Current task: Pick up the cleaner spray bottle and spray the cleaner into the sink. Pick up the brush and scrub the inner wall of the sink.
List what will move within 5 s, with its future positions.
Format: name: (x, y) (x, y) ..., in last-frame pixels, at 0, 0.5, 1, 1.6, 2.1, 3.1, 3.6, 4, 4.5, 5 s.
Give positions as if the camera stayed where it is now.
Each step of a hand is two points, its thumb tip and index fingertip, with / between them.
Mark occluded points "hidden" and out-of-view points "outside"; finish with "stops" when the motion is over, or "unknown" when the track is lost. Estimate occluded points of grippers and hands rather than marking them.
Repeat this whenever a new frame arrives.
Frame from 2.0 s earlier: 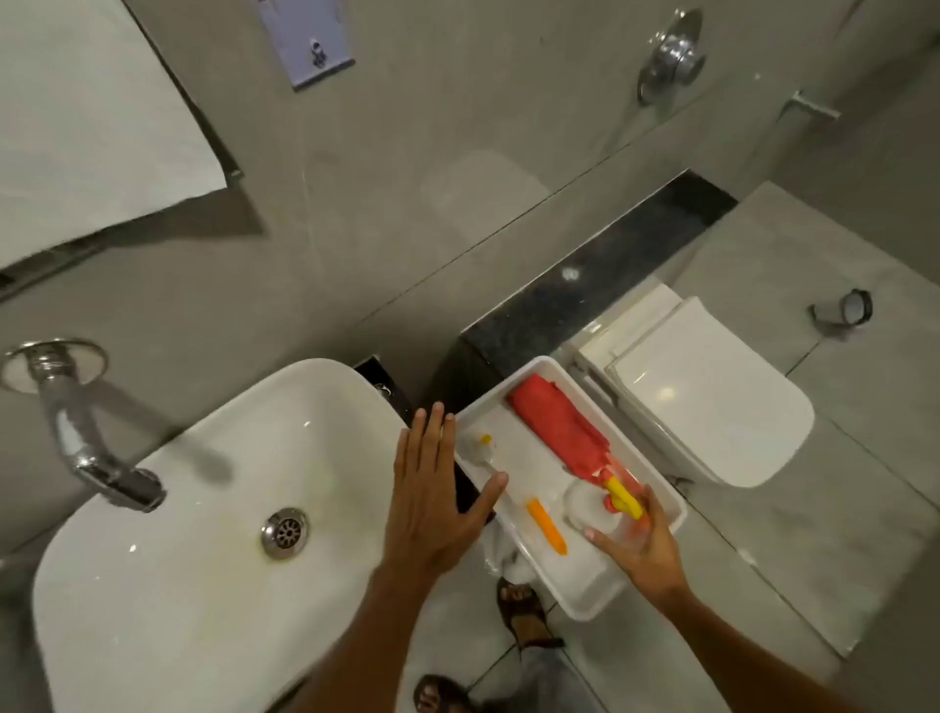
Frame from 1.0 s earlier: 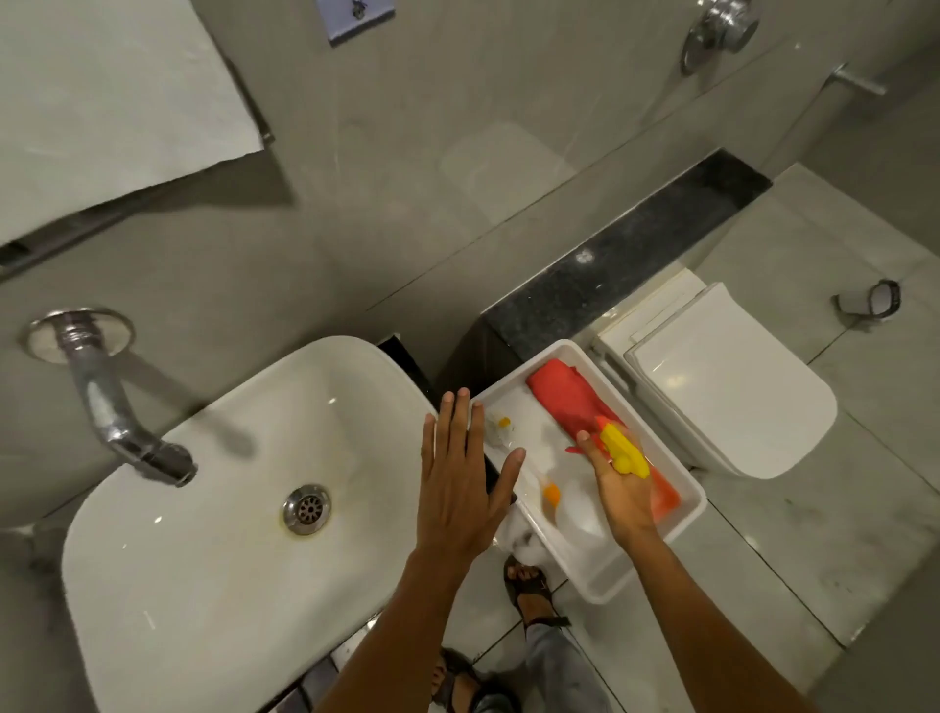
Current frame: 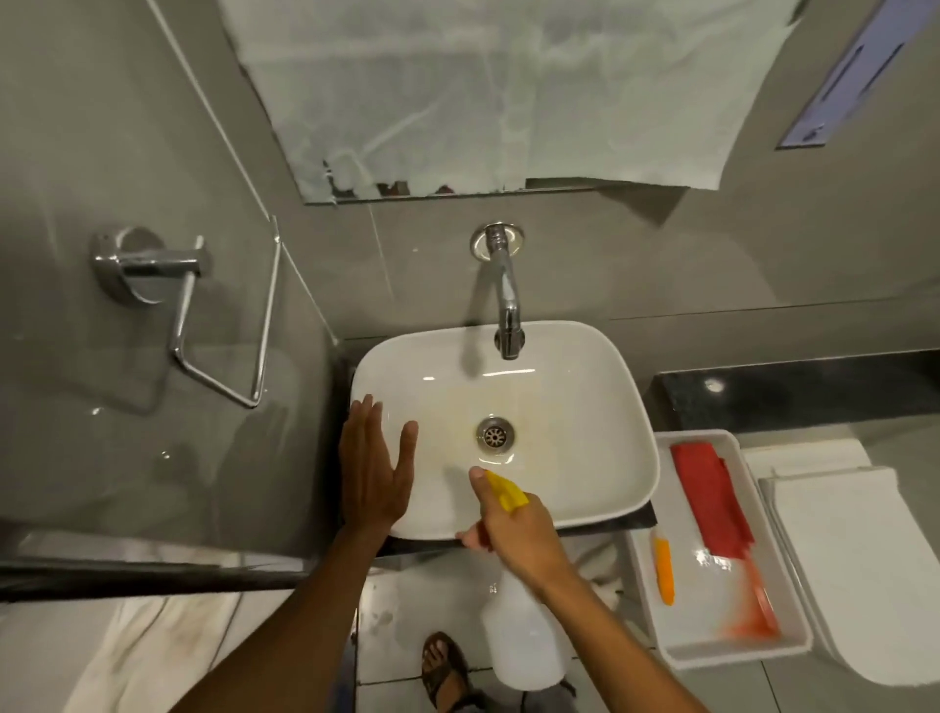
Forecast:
white spray bottle with yellow and red trigger: (517, 595) (527, 536) (620, 608) (498, 593) (554, 509) (473, 617) (693, 606) (768, 570) (733, 564) (736, 581)
left hand: (411, 424)/(380, 401) (410, 424)/(382, 407) (414, 426)/(387, 411) (393, 423)/(374, 410) (396, 423)/(377, 411) (399, 428)/(379, 417) (617, 449)/(584, 421) (712, 470)/(673, 405) (698, 465)/(665, 405) (702, 466)/(667, 407)
right hand: (478, 468)/(471, 528) (520, 425)/(508, 452) (613, 481)/(595, 510) (463, 468)/(453, 500) (544, 403)/(535, 433) (446, 498)/(436, 499) (701, 519)/(707, 502) (773, 519)/(765, 530) (735, 525)/(737, 532) (724, 580)/(755, 594)

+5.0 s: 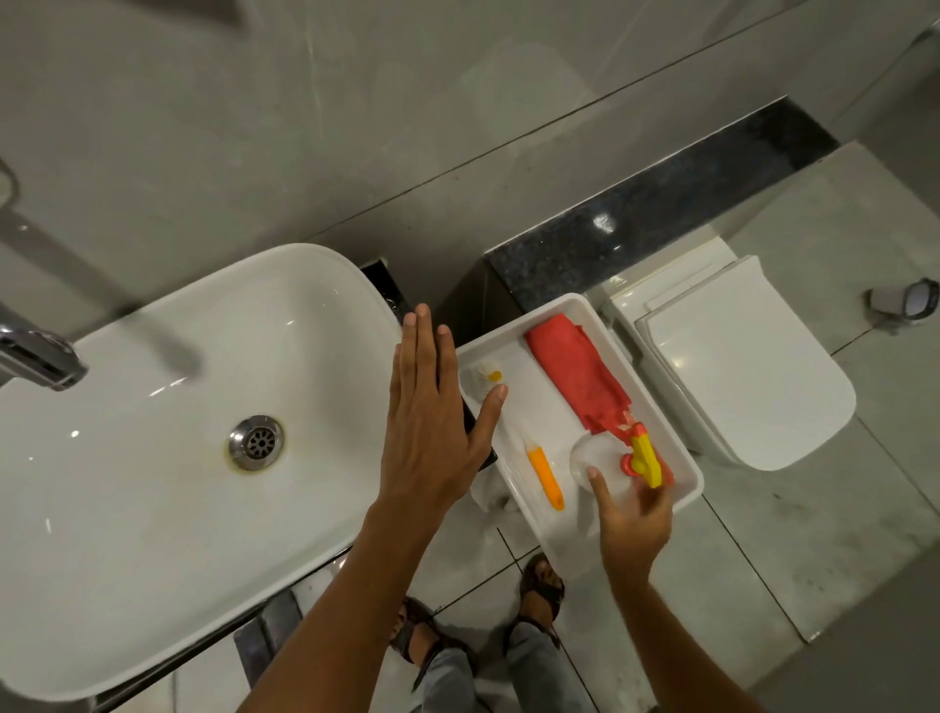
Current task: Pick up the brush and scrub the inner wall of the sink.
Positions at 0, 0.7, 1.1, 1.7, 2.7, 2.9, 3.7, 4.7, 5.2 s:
scrub brush with orange handle: (527, 441) (533, 443) (522, 399) (219, 564) (348, 528) (186, 635) (324, 532) (343, 370) (147, 639)
left hand: (499, 385)/(439, 320) (498, 386)/(436, 323) (335, 420)/(287, 363) (8, 532)/outside outside outside outside outside/(23, 516) outside/(20, 522)
right hand: (592, 478)/(631, 474) (532, 450)/(541, 454) (514, 439)/(521, 439) (187, 624)/(216, 594) (311, 565)/(341, 548) (143, 692)/(177, 675) (293, 565)/(320, 553) (322, 415)/(357, 380) (110, 673)/outside

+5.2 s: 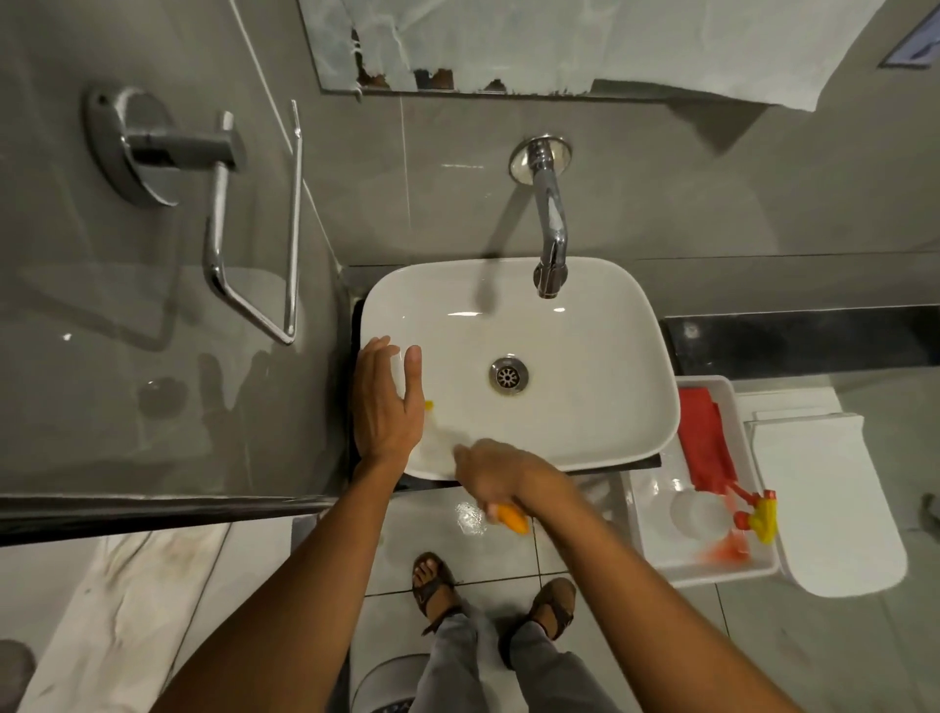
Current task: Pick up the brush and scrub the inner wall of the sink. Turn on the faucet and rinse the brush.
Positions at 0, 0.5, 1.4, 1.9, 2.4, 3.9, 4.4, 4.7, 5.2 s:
scrub brush with orange handle: (466, 462) (601, 374) (491, 474) (561, 405) (571, 409) hidden (574, 425) (566, 412) (583, 430)
left hand: (412, 351)/(400, 355) (416, 351)/(400, 354) (482, 339)/(464, 355) (588, 269)/(536, 292) (578, 272)/(546, 289) (558, 287)/(540, 292) (560, 288)/(542, 295) (571, 286)/(525, 288) (568, 284)/(550, 276)
right hand: (478, 466)/(476, 497) (601, 398)/(612, 390) (490, 463)/(495, 510) (560, 405)/(554, 428) (574, 412)/(568, 434) unknown

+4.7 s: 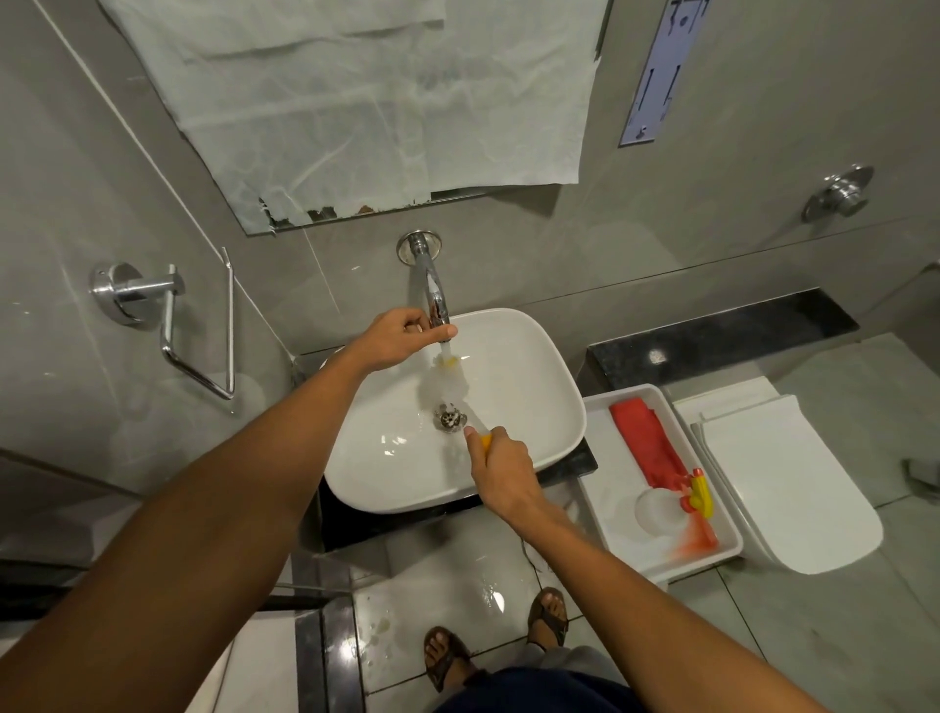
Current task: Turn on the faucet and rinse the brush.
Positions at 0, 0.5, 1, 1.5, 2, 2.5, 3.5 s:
scrub brush with orange handle: (474, 425) (487, 435) (485, 438) (482, 429) (479, 425) (565, 410) (611, 465)
left hand: (454, 329)/(429, 339) (453, 328)/(444, 326) (456, 332)/(433, 339) (461, 323)/(433, 337) (458, 315)/(430, 334) (485, 338)/(473, 375) (607, 388)/(578, 360)
right hand: (472, 426)/(484, 450) (493, 442)/(504, 458) (487, 438)/(493, 471) (482, 437)/(491, 462) (479, 431)/(486, 457) (573, 416)/(570, 444) (618, 473)/(616, 484)

